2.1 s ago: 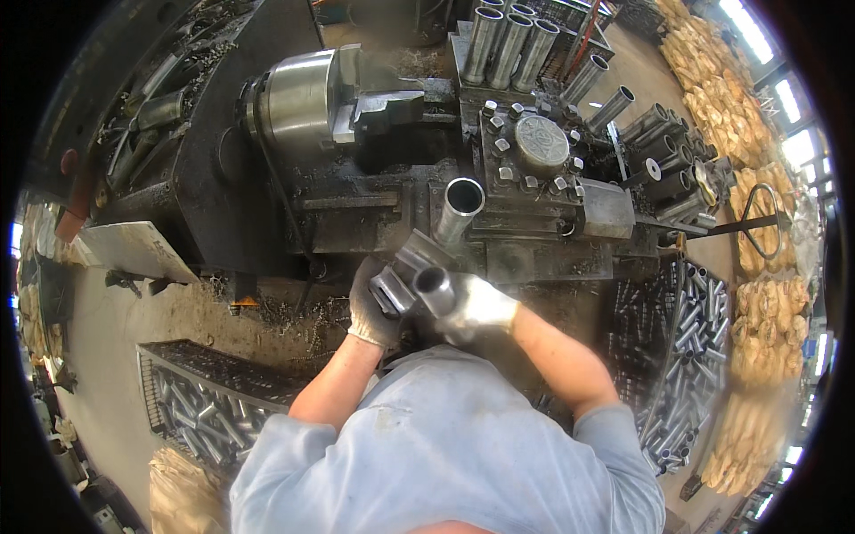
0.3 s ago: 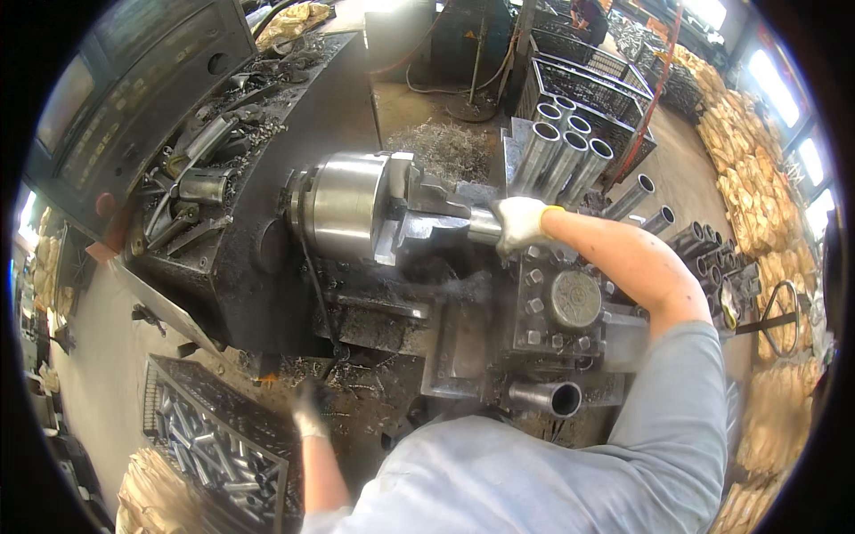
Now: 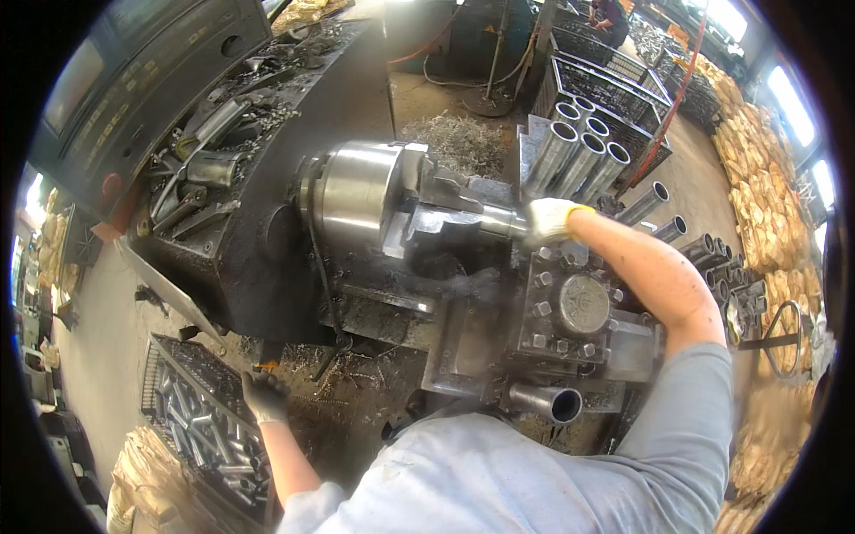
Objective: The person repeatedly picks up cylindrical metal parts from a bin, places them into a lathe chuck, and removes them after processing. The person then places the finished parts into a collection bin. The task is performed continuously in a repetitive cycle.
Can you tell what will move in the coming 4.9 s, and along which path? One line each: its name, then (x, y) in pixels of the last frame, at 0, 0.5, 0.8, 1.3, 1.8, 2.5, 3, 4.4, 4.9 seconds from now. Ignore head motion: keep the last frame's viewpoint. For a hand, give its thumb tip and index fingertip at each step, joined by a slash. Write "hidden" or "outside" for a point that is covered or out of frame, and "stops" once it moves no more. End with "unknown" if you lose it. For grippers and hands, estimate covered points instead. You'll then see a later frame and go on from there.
flared steel tube: (545, 402) (545, 402) (545, 402) (546, 397) (365, 501) outside stops
left hand: (242, 371)/(259, 376) (233, 358)/(223, 358) (175, 156)/(151, 133) (401, 440)/(396, 428) outside/(357, 533) outside outside unknown
right hand: (523, 250)/(531, 231) (610, 250)/(614, 223) (643, 360)/(650, 341) (555, 405)/(568, 371) (379, 497)/(380, 480) outside unknown

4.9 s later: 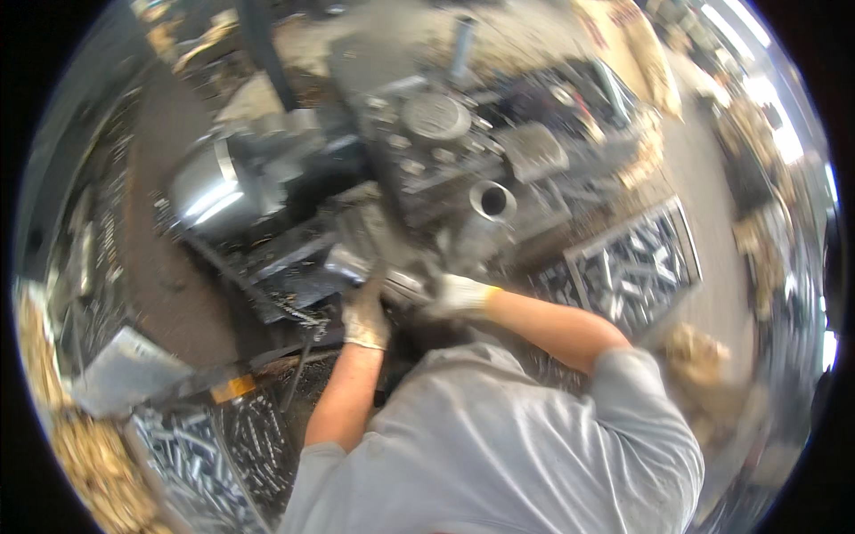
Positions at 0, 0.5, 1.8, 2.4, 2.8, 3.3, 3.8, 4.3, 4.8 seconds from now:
flared steel tube: (484, 218) (484, 218) (326, 253) (342, 122) (351, 125) (335, 126) (335, 126) hidden hidden
flared steel tube: (377, 276) (584, 295) hidden hidden hidden hidden hidden hidden hidden
slotted steel half sleeve: (393, 291) (357, 305) (322, 258) hidden hidden hidden hidden hidden hidden
slotted steel half sleeve: (402, 283) (389, 260) (339, 238) hidden hidden hidden hidden hidden hidden
left hand: (376, 265)/(376, 258) (328, 276)/(354, 269) (276, 251)/(304, 218) (295, 368)/(298, 356) (245, 418)/(254, 406) (237, 411)/(238, 408) (121, 139)/(78, 125) (375, 412)/(369, 413) (625, 475)/(622, 464)
right hand: (413, 311)/(417, 290) (593, 323)/(603, 316) (345, 267)/(354, 232) (373, 132)/(352, 111) (381, 135)/(378, 120) (362, 101)/(343, 77) (425, 275)/(403, 261) (393, 357)/(377, 354) (427, 518)/(418, 520)

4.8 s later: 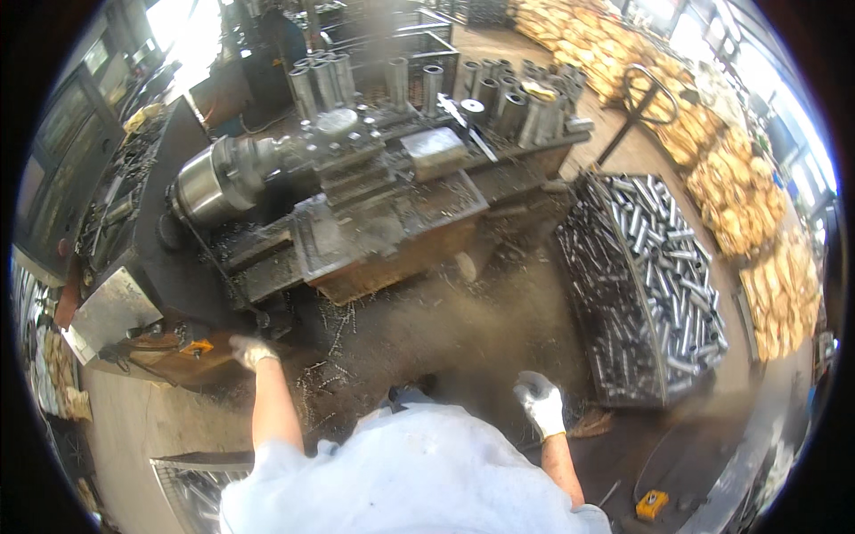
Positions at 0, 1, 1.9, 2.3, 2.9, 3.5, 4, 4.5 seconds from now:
flared steel tube: hidden hidden (647, 238) (542, 247) (288, 235) (305, 201) stops
flared steel tube: hidden hidden (674, 326) (592, 253) (380, 203) (371, 196) stops
left hand: (239, 331)/(244, 341) (476, 302)/(470, 303) (637, 250)/(632, 257) (535, 283)/(523, 271) (327, 253)/(307, 242) (290, 228)/(274, 200) (223, 177)/(207, 148) (226, 168)/(211, 146)
right hand: (519, 391)/(524, 377) (623, 312)/(625, 313) (674, 310)/(672, 314) (610, 271)/(604, 256) (383, 203)/(369, 179) (310, 162)/(308, 160) (321, 165)/(316, 160) (290, 133)/(288, 124)

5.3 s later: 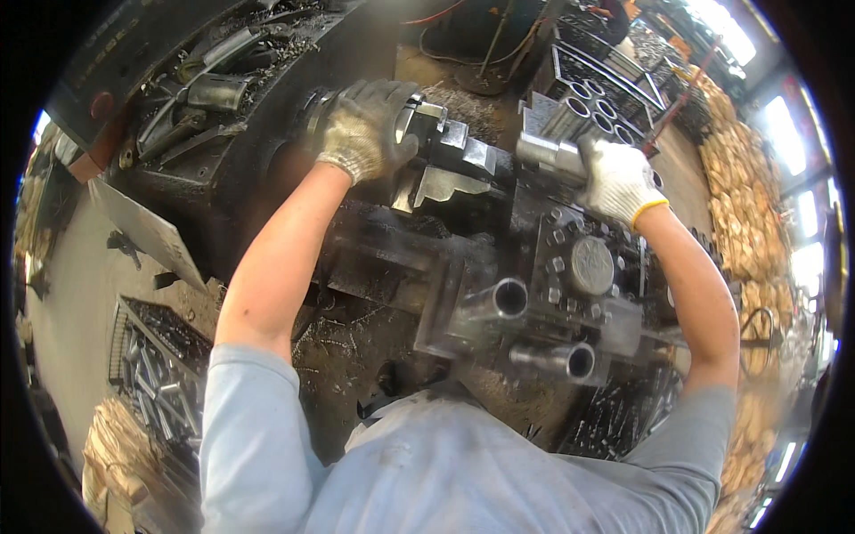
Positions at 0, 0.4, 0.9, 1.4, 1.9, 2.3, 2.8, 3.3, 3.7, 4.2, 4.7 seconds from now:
flared steel tube: (554, 158) (416, 336) (467, 390) (656, 300) (650, 322) stops
flared steel tube: (492, 303) (492, 303) (492, 303) (486, 288) (382, 307) (411, 304) (529, 168) (509, 185) (503, 177) (507, 182) (507, 182)
slotted steel half sleeve: (550, 166) (413, 343) (405, 352) (452, 352) (367, 307) (395, 298) hidden hidden hidden hidden hidden
slotted steel half sleeve: (564, 152) (435, 339) (443, 339) (440, 337) (437, 334) (421, 291) hidden hidden hidden hidden hidden
left hand: (406, 134)/(411, 85) (419, 336)/(414, 301) (399, 320)/(416, 316) (488, 294)/(474, 252) (330, 253)/(392, 259) (360, 256)/(413, 247) (351, 296)/(350, 278) (229, 325)/(244, 326) (225, 320)/(237, 331) (178, 133)/(162, 97) (192, 136)/(168, 107)
right hand: (585, 194)/(587, 157) (433, 388)/(455, 327) (470, 416)/(469, 385) (625, 310)/(641, 300) (435, 350)/(445, 330) (417, 322)/(447, 301) (560, 180)/(556, 152) (516, 207)/(524, 189) (504, 202)/(503, 165) (677, 350)/(692, 327) (661, 354)/(683, 336)

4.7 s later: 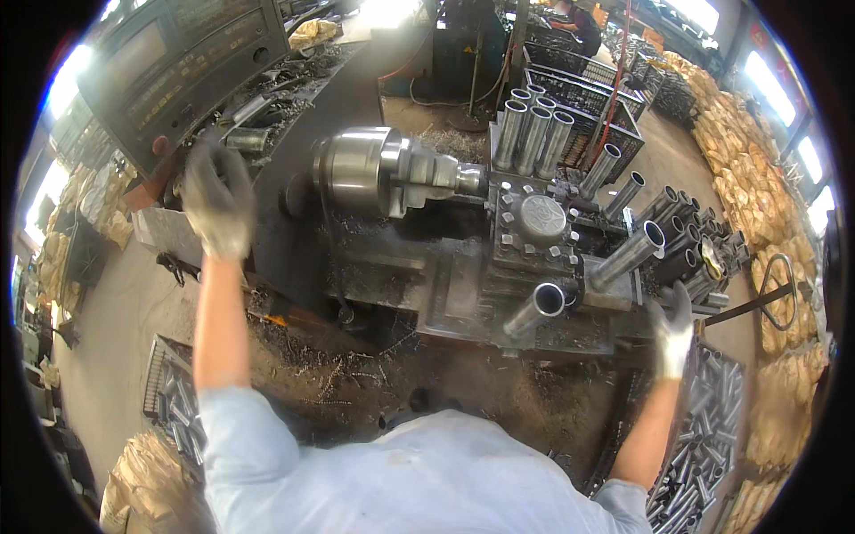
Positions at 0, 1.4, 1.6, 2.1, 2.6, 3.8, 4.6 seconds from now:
flared steel tube: (628, 256) outside stops
left hand: (237, 161)/(221, 141) outside outside outside unknown
right hand: (655, 302)/(676, 282) outside outside unknown

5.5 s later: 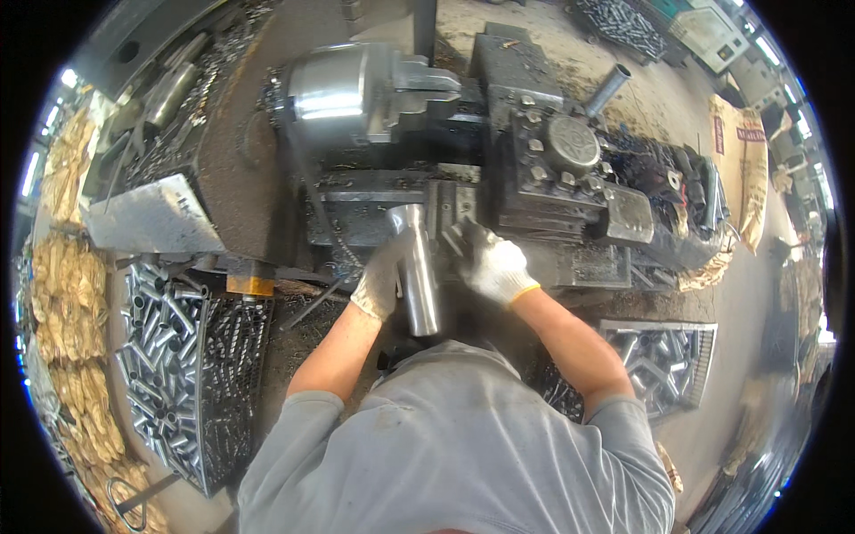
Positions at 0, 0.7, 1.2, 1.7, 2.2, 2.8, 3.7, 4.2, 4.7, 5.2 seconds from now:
flared steel tube: (417, 271) (466, 63) (466, 101) (476, 93) (470, 98) (470, 98) hidden hidden hidden hidden
slotted steel half sleeve: (399, 274) (447, 74) hidden hidden hidden hidden hidden hidden hidden hidden
slotted steel half sleeve: (457, 240) (447, 56) hidden hidden hidden hidden hidden hidden hidden hidden
left hand: (405, 228)/(429, 235) (362, 194)/(372, 174) (264, 311)/(272, 307) (245, 305)/(258, 304) (245, 84)/(229, 50) (361, 210)/(352, 207) (509, 463)/(511, 459) (590, 518)/(599, 507) (578, 521)/(568, 516) (507, 459)/(506, 451)
right hand: (467, 262)/(464, 229) (509, 87)/(496, 39) (479, 125)/(476, 108) (479, 101)/(469, 76) (502, 273)/(496, 245) (468, 317)/(455, 300) (368, 490)/(357, 488) outside outside outside

